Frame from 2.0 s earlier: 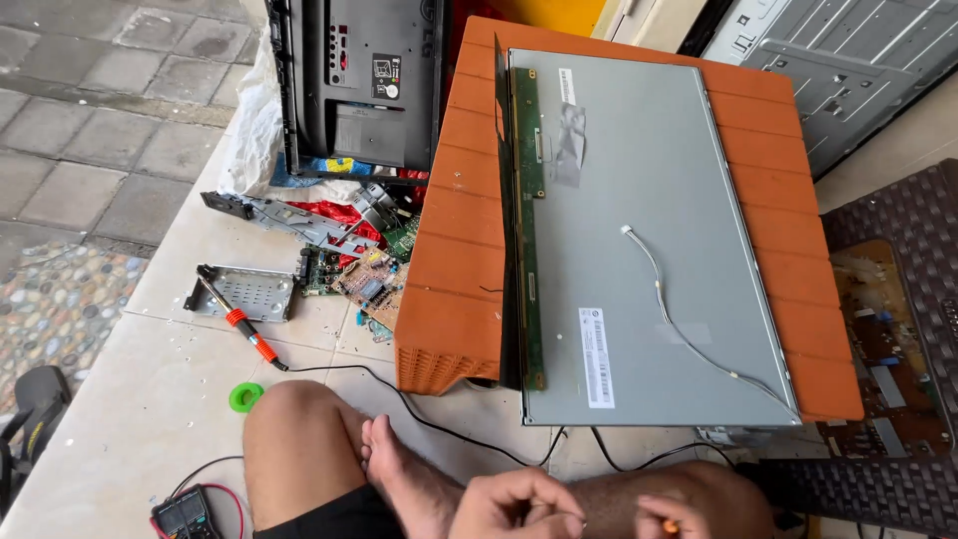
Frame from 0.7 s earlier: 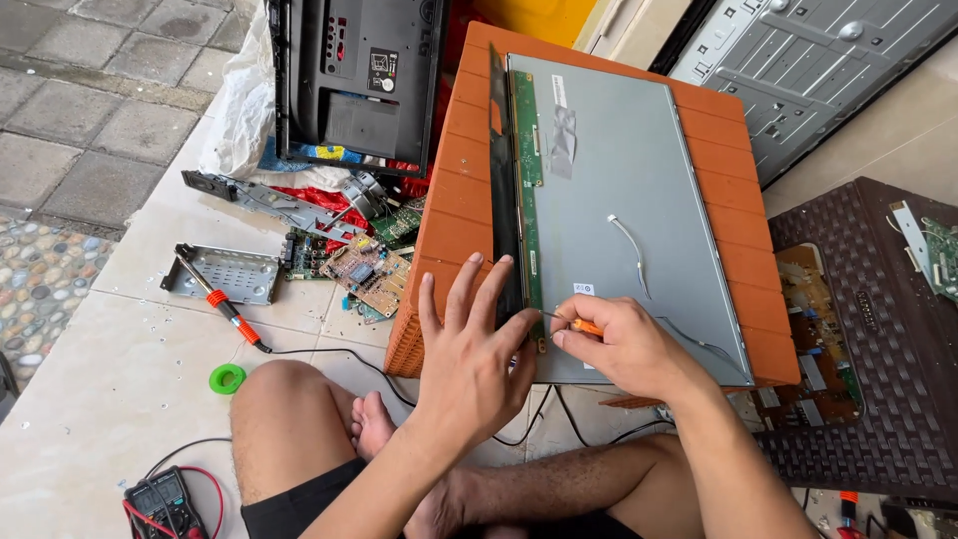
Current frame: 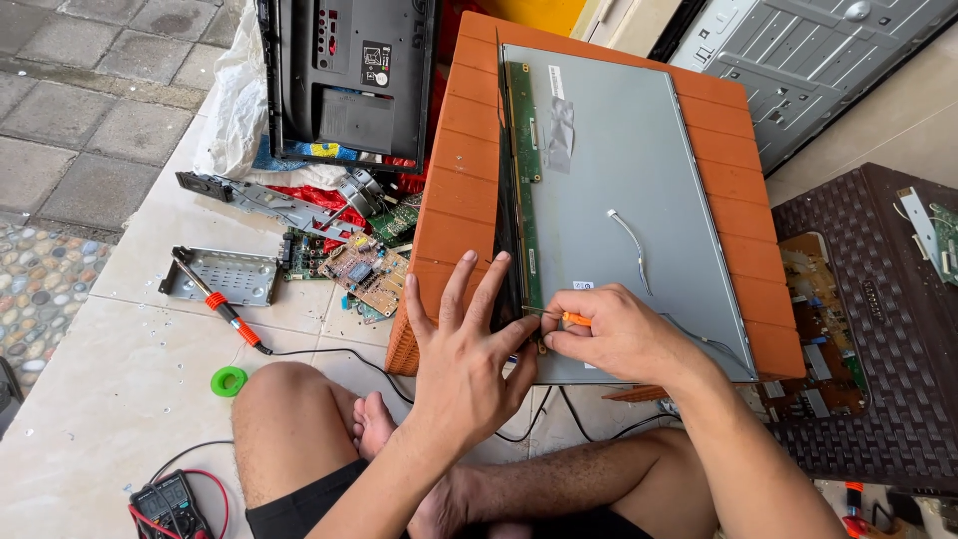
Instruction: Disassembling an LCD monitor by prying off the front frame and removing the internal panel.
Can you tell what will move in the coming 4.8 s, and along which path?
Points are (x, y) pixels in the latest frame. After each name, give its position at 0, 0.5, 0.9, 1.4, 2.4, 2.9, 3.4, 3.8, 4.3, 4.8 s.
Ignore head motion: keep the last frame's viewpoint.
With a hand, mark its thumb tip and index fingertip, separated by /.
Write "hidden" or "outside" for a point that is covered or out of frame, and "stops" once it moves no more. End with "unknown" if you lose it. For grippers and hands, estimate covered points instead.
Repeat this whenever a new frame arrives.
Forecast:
small orange-handled screwdriver: (569, 317) (565, 314) (567, 305) (600, 316) (593, 314) (592, 314) (593, 316) (590, 312) (617, 317) (605, 328)
long black plastic cover flap: (506, 202) (504, 193) (500, 192) (494, 195) (490, 190) stops
left hand: (533, 350)/(535, 315) (533, 349)/(535, 315) (537, 346)/(535, 322) (531, 342)/(531, 330) (534, 347)/(541, 333) (541, 344)/(542, 340) (534, 339)/(536, 332) stops
right hand: (561, 340)/(560, 338) (557, 340)/(561, 340) (560, 336)/(557, 326) (576, 332)/(575, 325) (594, 324)/(582, 305) (593, 326)/(582, 307) (591, 327)/(578, 303) (590, 324)/(580, 300) (600, 316)/(596, 312) (590, 324)/(580, 333)

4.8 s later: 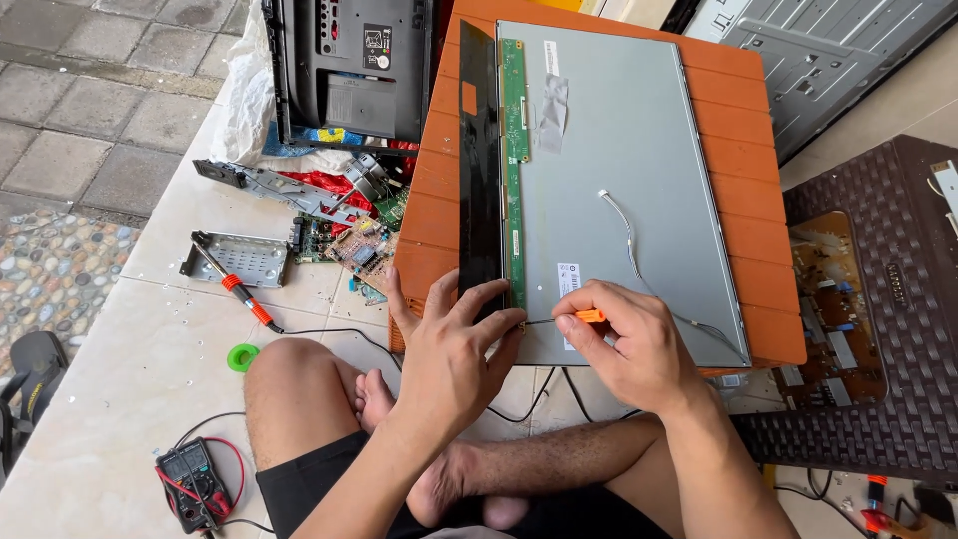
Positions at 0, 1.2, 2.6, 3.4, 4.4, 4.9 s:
small orange-handled screwdriver: (581, 316) hidden (639, 359) hidden hidden (638, 475)
left hand: (513, 329)/(521, 318) (513, 333)/(513, 313) (432, 328)/(413, 283) (279, 247)/(276, 247) (456, 397)/(450, 393) (582, 437)/(584, 434)
right hand: (566, 312)/(555, 320) (535, 310)/(561, 316) (591, 342)/(580, 323) (401, 389)/(376, 409) (506, 419)/(511, 428) (595, 444)/(608, 431)

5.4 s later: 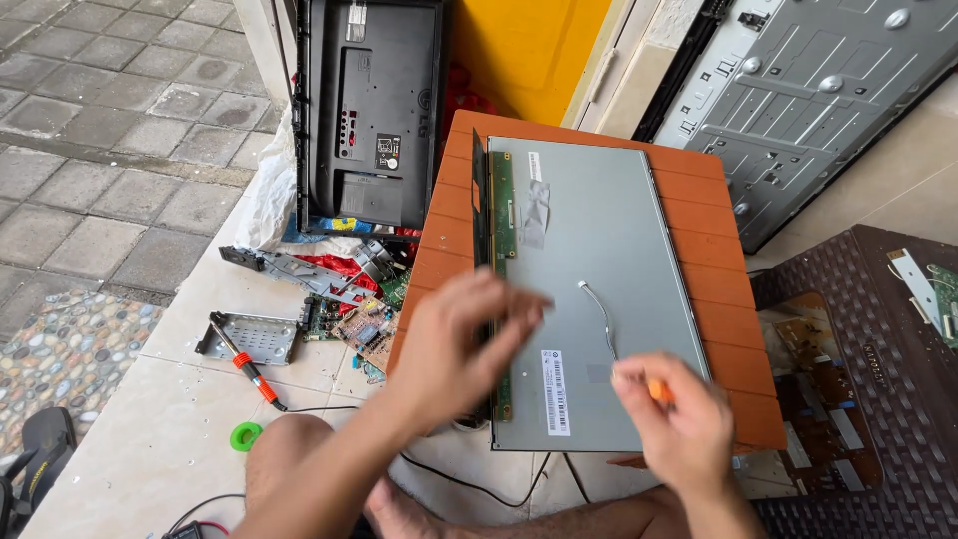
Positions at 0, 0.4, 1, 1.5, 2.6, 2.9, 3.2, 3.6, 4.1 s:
small orange-handled screwdriver: (656, 389) (552, 236) (523, 238) (541, 233) (548, 223) (541, 228) (548, 225) (554, 223) (547, 228)
long black plastic cover flap: (479, 247) (481, 281) (470, 288) stops
left hand: (534, 318)/(544, 307) (502, 243)/(505, 221) (504, 247)/(507, 226) (503, 245)/(506, 225) (507, 244)/(506, 226) (507, 244)/(506, 226) (507, 245)/(505, 226) (500, 246)/(509, 232) (498, 251)/(508, 242)
right hand: (613, 384)/(613, 374) (538, 251)/(536, 242) (517, 245)/(518, 244) (525, 242)/(521, 225) (539, 224)/(532, 227) (534, 227)/(529, 229) (539, 223)/(532, 228) (545, 222)/(539, 225) (538, 226)/(534, 229)

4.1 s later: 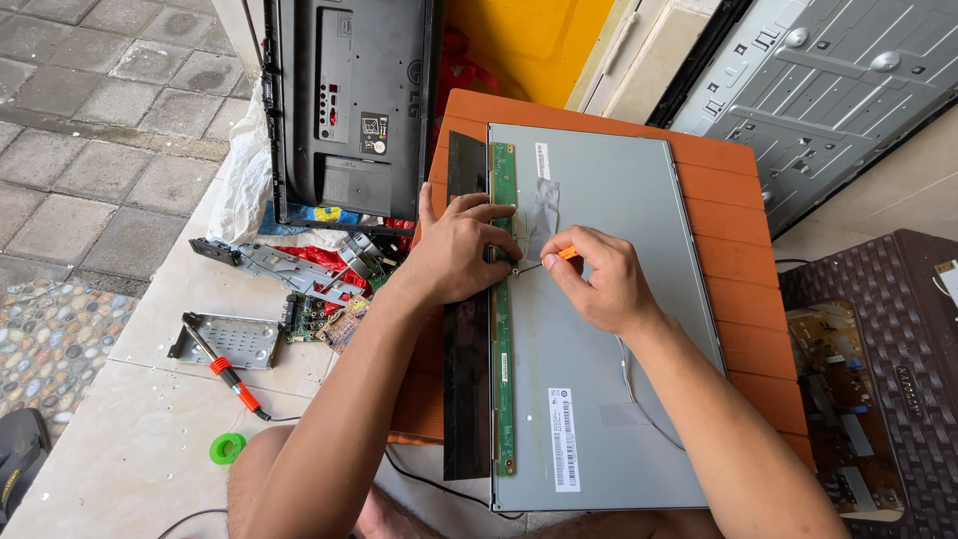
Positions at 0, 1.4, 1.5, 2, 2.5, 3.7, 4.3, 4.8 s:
small orange-handled screwdriver: (561, 256) (547, 246) (538, 247) (524, 249) (567, 237) (539, 251) hidden hidden
long black plastic cover flap: (465, 311) (472, 311) (473, 312) (478, 308) (469, 313) (467, 311) (463, 312) (454, 331)
right hand: (551, 254)/(545, 257) (544, 252)/(539, 256) (536, 254)/(532, 256) (513, 250)/(543, 255) (549, 239)/(554, 244) (524, 250)/(536, 256) (530, 241)/(553, 255) (521, 246)/(552, 266)

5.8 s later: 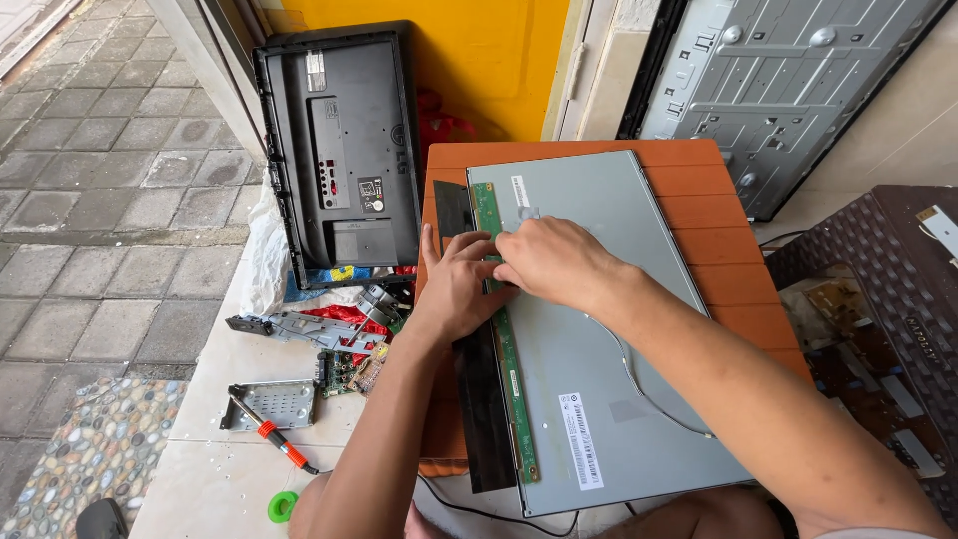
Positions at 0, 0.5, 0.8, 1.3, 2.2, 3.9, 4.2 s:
small orange-handled screwdriver: hidden hidden hidden (657, 275) (689, 285) (642, 314) (642, 436)
long black plastic cover flap: (474, 344) (482, 341) (489, 332) (497, 303) stops
tiny screw: hidden hidden hidden hidden hidden (516, 412) (592, 437)
left hand: (515, 290)/(506, 283) (515, 294)/(508, 281) (509, 285)/(501, 264) (251, 390)/(253, 386) (302, 382)/(305, 379) (509, 423)/(513, 421) (583, 446)/(590, 450)
right hand: (509, 262)/(526, 263) (511, 272)/(523, 269) (515, 272)/(546, 274) (472, 461)/(461, 464) (434, 493)/(407, 520) (654, 335)/(658, 318) (603, 451)/(594, 441)

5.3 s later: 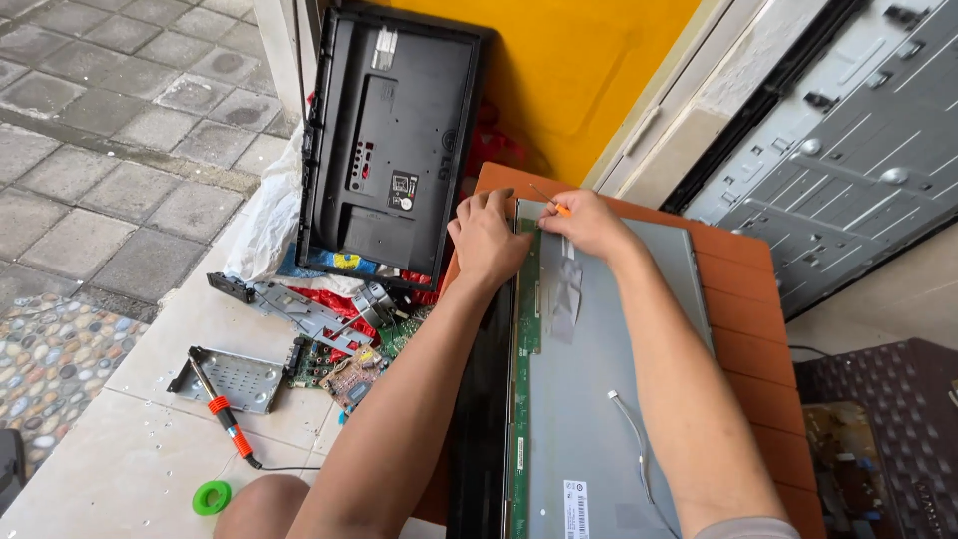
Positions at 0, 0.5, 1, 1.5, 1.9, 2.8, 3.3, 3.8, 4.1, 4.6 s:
small orange-handled screwdriver: (560, 208) (553, 201) (571, 185) (587, 186) (566, 195) (560, 198) (541, 213) (538, 215) (612, 262) (726, 334)
long black plastic cover flap: (486, 374) (490, 374) (482, 372) (482, 370) (482, 369) (478, 368) (485, 365) (490, 365) (491, 380) (514, 378)
left hand: (524, 237)/(509, 195) (527, 239)/(517, 207) (523, 239)/(533, 221) (526, 238)/(538, 219) (524, 238)/(539, 218) (523, 237)/(538, 221) (524, 238)/(533, 215) (522, 239)/(522, 204) (499, 233)/(480, 192) (538, 418)/(524, 393)
right hand: (540, 224)/(543, 224) (534, 226)/(539, 221) (567, 200)/(571, 185) (580, 195)/(579, 192) (558, 202)/(558, 200) (555, 200)/(556, 204) (551, 195)/(564, 194) (547, 196)/(568, 196) (589, 208)/(593, 228) (726, 348)/(738, 344)

